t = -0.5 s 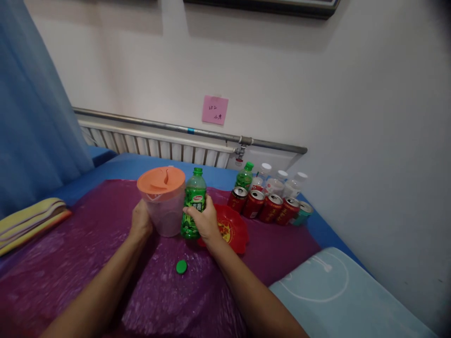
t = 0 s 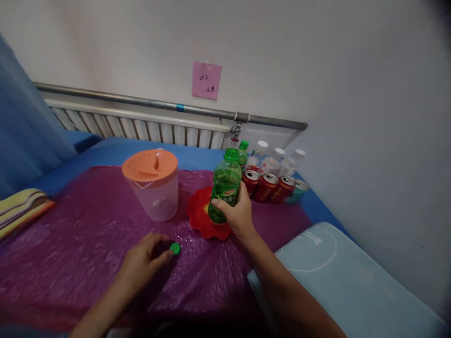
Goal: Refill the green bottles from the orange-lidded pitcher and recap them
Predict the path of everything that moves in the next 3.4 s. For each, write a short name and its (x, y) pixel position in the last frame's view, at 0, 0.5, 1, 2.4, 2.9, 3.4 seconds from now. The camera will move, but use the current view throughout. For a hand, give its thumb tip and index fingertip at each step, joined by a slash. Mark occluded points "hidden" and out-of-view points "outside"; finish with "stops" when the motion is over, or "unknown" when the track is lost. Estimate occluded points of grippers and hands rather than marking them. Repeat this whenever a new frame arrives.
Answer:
green plastic bottle: (225, 187) (213, 196) (202, 206) (218, 196) (218, 165) (222, 164)
green bottle cap: (175, 249) (176, 207) (180, 190) (200, 177) hidden hidden
left hand: (170, 247)/(168, 243) (181, 213)/(176, 205) (186, 193)/(177, 183) (221, 183)/(211, 169) (219, 148)/(216, 140) (228, 147)/(224, 140)
right hand: (213, 198)/(226, 178) (209, 214)/(216, 184) (207, 221)/(209, 189) (207, 214)/(224, 181) (262, 193)/(266, 181) (258, 195)/(264, 181)

